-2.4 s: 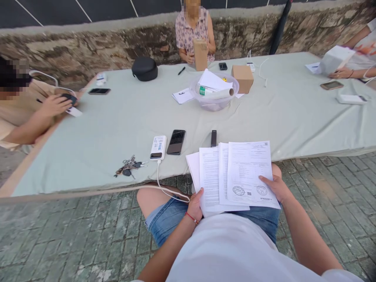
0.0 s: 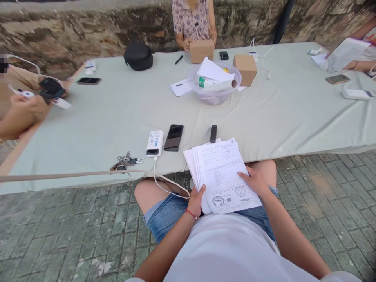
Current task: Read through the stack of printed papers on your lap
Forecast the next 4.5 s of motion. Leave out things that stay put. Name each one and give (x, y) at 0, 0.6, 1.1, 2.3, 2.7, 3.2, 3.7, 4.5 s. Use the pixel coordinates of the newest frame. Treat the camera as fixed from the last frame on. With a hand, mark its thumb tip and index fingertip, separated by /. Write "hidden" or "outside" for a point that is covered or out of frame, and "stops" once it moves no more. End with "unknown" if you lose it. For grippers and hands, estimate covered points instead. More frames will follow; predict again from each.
stack of printed papers: (222, 177) (223, 176) (238, 138) (231, 144) (231, 167) (228, 172) (231, 173) (232, 172)
left hand: (205, 185)/(204, 179) (217, 190)/(215, 183) (216, 156)/(213, 146) (215, 157)/(215, 155) (219, 170)/(222, 170) (208, 168)/(210, 170) (207, 166)/(209, 169) (210, 168)/(212, 172)
right hand: (239, 172)/(238, 171) (235, 181)/(231, 177) (245, 153)/(247, 139) (238, 153)/(236, 149) (251, 165)/(247, 170) (249, 169)/(246, 173) (251, 169)/(247, 169) (242, 158)/(240, 163)

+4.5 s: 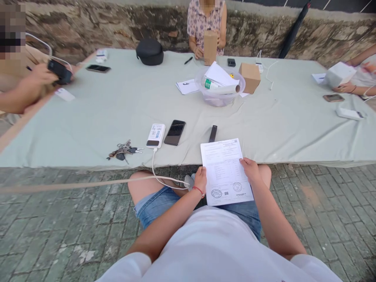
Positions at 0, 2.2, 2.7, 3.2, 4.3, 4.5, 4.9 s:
stack of printed papers: (226, 172) (226, 176) (227, 177) (227, 177) (225, 178) (227, 179) (224, 175)

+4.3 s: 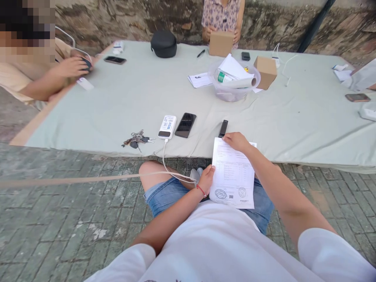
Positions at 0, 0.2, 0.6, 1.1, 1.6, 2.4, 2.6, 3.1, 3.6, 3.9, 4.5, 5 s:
left hand: (218, 166)/(219, 169) (218, 165)/(218, 170) (217, 164)/(216, 171) (216, 166)/(217, 172) (220, 171)/(219, 177) (220, 171)/(220, 174) (220, 171)/(220, 175) (221, 151)/(221, 156) (222, 154)/(222, 160) (225, 155)/(225, 161) (223, 157)/(223, 163) (220, 155)/(221, 161)

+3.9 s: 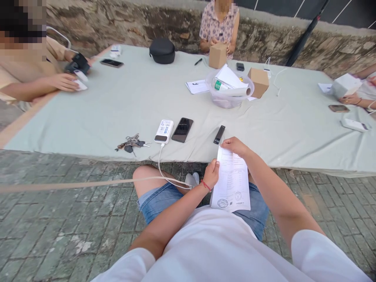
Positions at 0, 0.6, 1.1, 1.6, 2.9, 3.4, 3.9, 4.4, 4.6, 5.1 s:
stack of printed papers: (231, 180) (231, 181) (230, 178) (229, 175) (229, 173) (227, 177) stops
left hand: (221, 160)/(221, 166) (219, 162)/(219, 168) (216, 160)/(217, 166) (215, 160)/(214, 166) (212, 167)/(212, 174) (210, 173)/(208, 180) (210, 173)/(209, 181) (213, 177)/(213, 180) (215, 180)/(217, 180) (213, 181)/(216, 182)

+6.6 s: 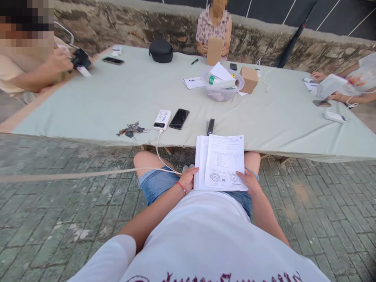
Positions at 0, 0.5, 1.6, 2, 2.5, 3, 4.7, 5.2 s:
stack of printed papers: (221, 163) (220, 163) (220, 163) (220, 162) (221, 163) (225, 162) (220, 161) (213, 162)
right hand: (235, 172)/(235, 169) (235, 173)/(234, 170) (234, 173)/(233, 170) (234, 173)/(233, 170) (235, 173)/(234, 170) (244, 172)/(242, 169) (243, 170)/(243, 172) (232, 170)/(233, 171)

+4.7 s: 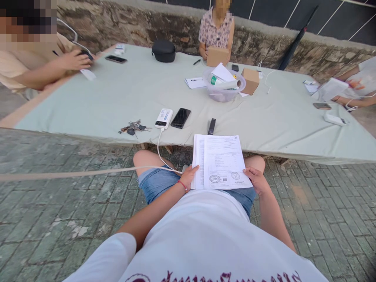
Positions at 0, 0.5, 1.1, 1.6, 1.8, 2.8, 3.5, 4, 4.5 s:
stack of printed papers: (221, 161) (214, 162) (215, 160) (230, 139) (238, 119) (230, 130) (222, 152) (223, 156) (221, 159)
left hand: (202, 165)/(202, 165) (204, 168)/(203, 165) (209, 171)/(210, 166) (213, 154)/(212, 148) (214, 129)/(212, 123) unknown
right hand: (243, 170)/(243, 172) (232, 170)/(234, 171) (228, 163)/(227, 161) (235, 150)/(235, 142) (237, 131)/(240, 122) (234, 140)/(233, 135) (236, 151)/(233, 148) (239, 151)/(236, 151) (238, 150)/(235, 154)

